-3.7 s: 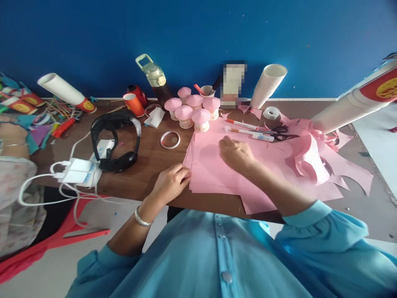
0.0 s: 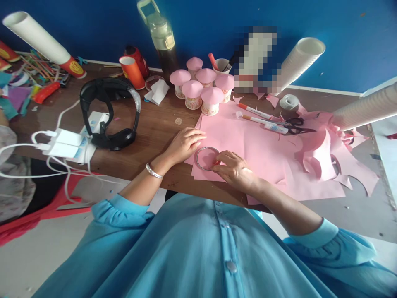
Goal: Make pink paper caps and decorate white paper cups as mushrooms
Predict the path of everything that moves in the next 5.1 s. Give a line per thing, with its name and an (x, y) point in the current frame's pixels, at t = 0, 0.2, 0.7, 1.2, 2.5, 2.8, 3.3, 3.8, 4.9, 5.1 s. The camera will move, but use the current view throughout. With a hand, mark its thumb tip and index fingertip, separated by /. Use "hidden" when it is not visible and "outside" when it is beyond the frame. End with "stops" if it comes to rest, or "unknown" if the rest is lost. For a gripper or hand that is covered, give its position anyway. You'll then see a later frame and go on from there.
left hand: (199, 141)/(206, 139) (199, 141)/(206, 139) (198, 141)/(205, 137) (184, 141)/(188, 134) (199, 176)/(206, 172) (200, 174)/(206, 170) (201, 139)/(204, 135) (201, 170)/(214, 149) (201, 168)/(213, 143) (202, 145)/(208, 130)
right hand: (216, 166)/(211, 171) (216, 166)/(211, 170) (234, 167)/(230, 167) (237, 166)/(235, 169) (231, 167)/(220, 164) (230, 167)/(220, 163) (240, 158)/(233, 151) (237, 151)/(230, 146) (274, 126)/(267, 122) (275, 127)/(269, 120)

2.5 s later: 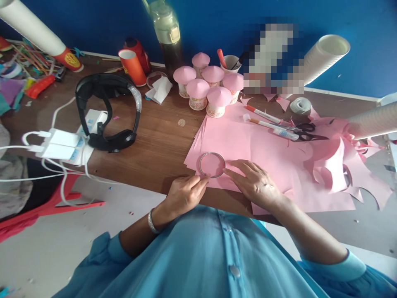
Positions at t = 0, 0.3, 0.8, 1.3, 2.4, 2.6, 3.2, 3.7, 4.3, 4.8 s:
white marker with orange tip: (264, 124) (264, 124) (264, 124) (264, 124) (264, 124) (264, 124) (261, 121) (261, 121) (249, 132) (274, 117)
orange marker cap: (254, 121) (254, 121) (254, 121) (254, 121) (254, 121) (254, 121) (254, 121) (255, 120) (229, 128) (211, 127)
left hand: (203, 183)/(210, 178) (203, 181)/(210, 177) (206, 144)/(210, 139) (204, 175)/(220, 154) (205, 174)/(218, 149) (206, 150)/(213, 134) (207, 140)/(212, 127) (219, 131)/(225, 127) (237, 132)/(236, 128) (214, 128)/(217, 121)
right hand: (236, 174)/(225, 171) (236, 175)/(225, 170) (247, 165)/(240, 158) (243, 157)/(236, 151) (285, 133)/(277, 127) (286, 133)/(279, 125) (272, 122)/(263, 123) (272, 122)/(263, 123) (252, 135)/(247, 132) (281, 116)/(281, 116)

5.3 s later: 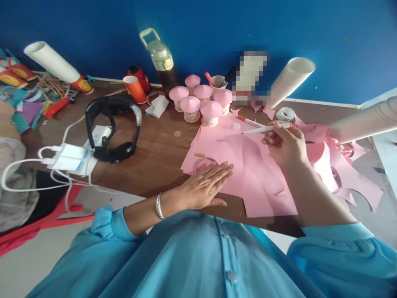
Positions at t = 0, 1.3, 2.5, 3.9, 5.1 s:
silver metal ring: (206, 166) (208, 166) (208, 168) (215, 157) (206, 168)
white marker with orange tip: (265, 129) (255, 148) (224, 148) (224, 176) (241, 175)
left hand: (226, 205)/(233, 174) (220, 188)/(229, 169) (219, 195)/(224, 176) (188, 177)/(194, 177) (198, 168)/(203, 166)
right hand: (274, 124)/(272, 126) (260, 145)/(259, 144) (227, 143)/(229, 144) (224, 167)/(225, 174) (231, 168)/(228, 162)

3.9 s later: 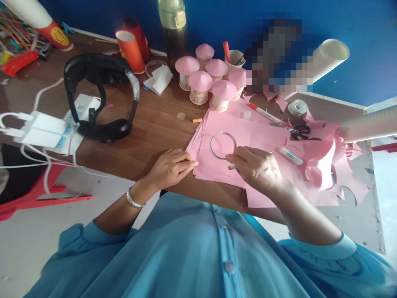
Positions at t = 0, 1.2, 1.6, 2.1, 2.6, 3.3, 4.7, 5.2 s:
silver metal ring: (223, 146) (213, 156) (213, 154) (213, 157) (214, 158) (212, 155) stops
white marker with orange tip: (233, 166) (258, 166) (281, 165) (267, 166) (282, 164) (262, 143) (213, 131) (239, 138)
left hand: (192, 164)/(198, 165) (205, 156)/(211, 154) (211, 165)/(206, 167) (208, 165)/(202, 171) (215, 171)/(221, 161) (226, 194)/(231, 159) (227, 194)/(231, 160) (225, 190)/(231, 161)
right hand: (233, 157)/(233, 164) (246, 158)/(243, 151) (259, 158)/(260, 145) (248, 160)/(251, 150) (261, 161)/(261, 146) (258, 140)/(251, 140) (203, 121)/(218, 134) (235, 131)/(235, 141)

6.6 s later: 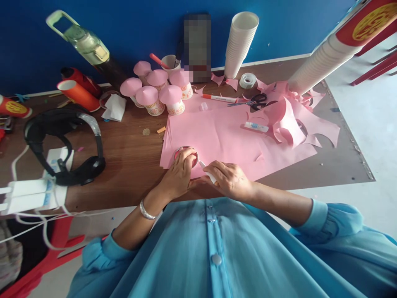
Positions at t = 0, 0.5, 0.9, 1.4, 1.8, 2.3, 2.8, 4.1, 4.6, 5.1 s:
white marker with orange tip: (208, 172) (233, 137) (205, 158) (202, 155) (209, 164) (185, 191) (183, 186) (218, 171) (204, 192) (170, 180)
left hand: (207, 181)/(200, 159) (206, 179)/(199, 160) (196, 169)/(198, 163) (191, 166)/(197, 154) (189, 165)/(195, 156) stops
right hand: (205, 176)/(203, 172) (225, 156)/(212, 150) (203, 170)/(197, 170) (203, 169)/(200, 173) (209, 177)/(193, 173) (189, 199)/(188, 199) (184, 188)/(184, 189) (217, 173)/(212, 174) (204, 195)/(200, 196) (172, 190)/(173, 192)

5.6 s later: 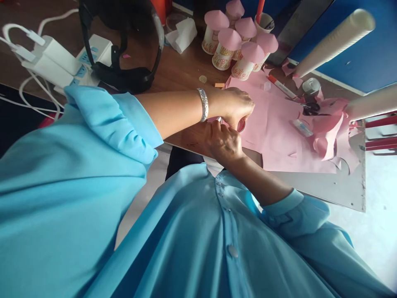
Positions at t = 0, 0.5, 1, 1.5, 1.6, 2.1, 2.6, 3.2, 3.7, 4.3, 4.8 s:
silver metal ring: (238, 123) (235, 124) (236, 124) (235, 123) (235, 123) (242, 110) (214, 84) (223, 94) (237, 121) stops
white marker with orange tip: (218, 121) (218, 125) (224, 138) (301, 143) (315, 123) (294, 87) (291, 89) (284, 99) stops
left hand: (232, 128)/(242, 125) (231, 127)/(242, 124) (229, 129)/(242, 125) (231, 129)/(238, 125) (231, 128)/(238, 125) (237, 122)/(254, 101) (214, 96)/(221, 73) (221, 107)/(234, 78) (230, 133)/(254, 110) (229, 137)/(256, 113) (229, 111)/(241, 96)
right hand: (212, 131)/(206, 131) (216, 135)/(210, 136) (227, 148)/(219, 149) (290, 153)/(293, 145) (304, 137)/(307, 128) (304, 86)/(289, 89) (302, 91)/(291, 94) (292, 94)/(285, 101) stops

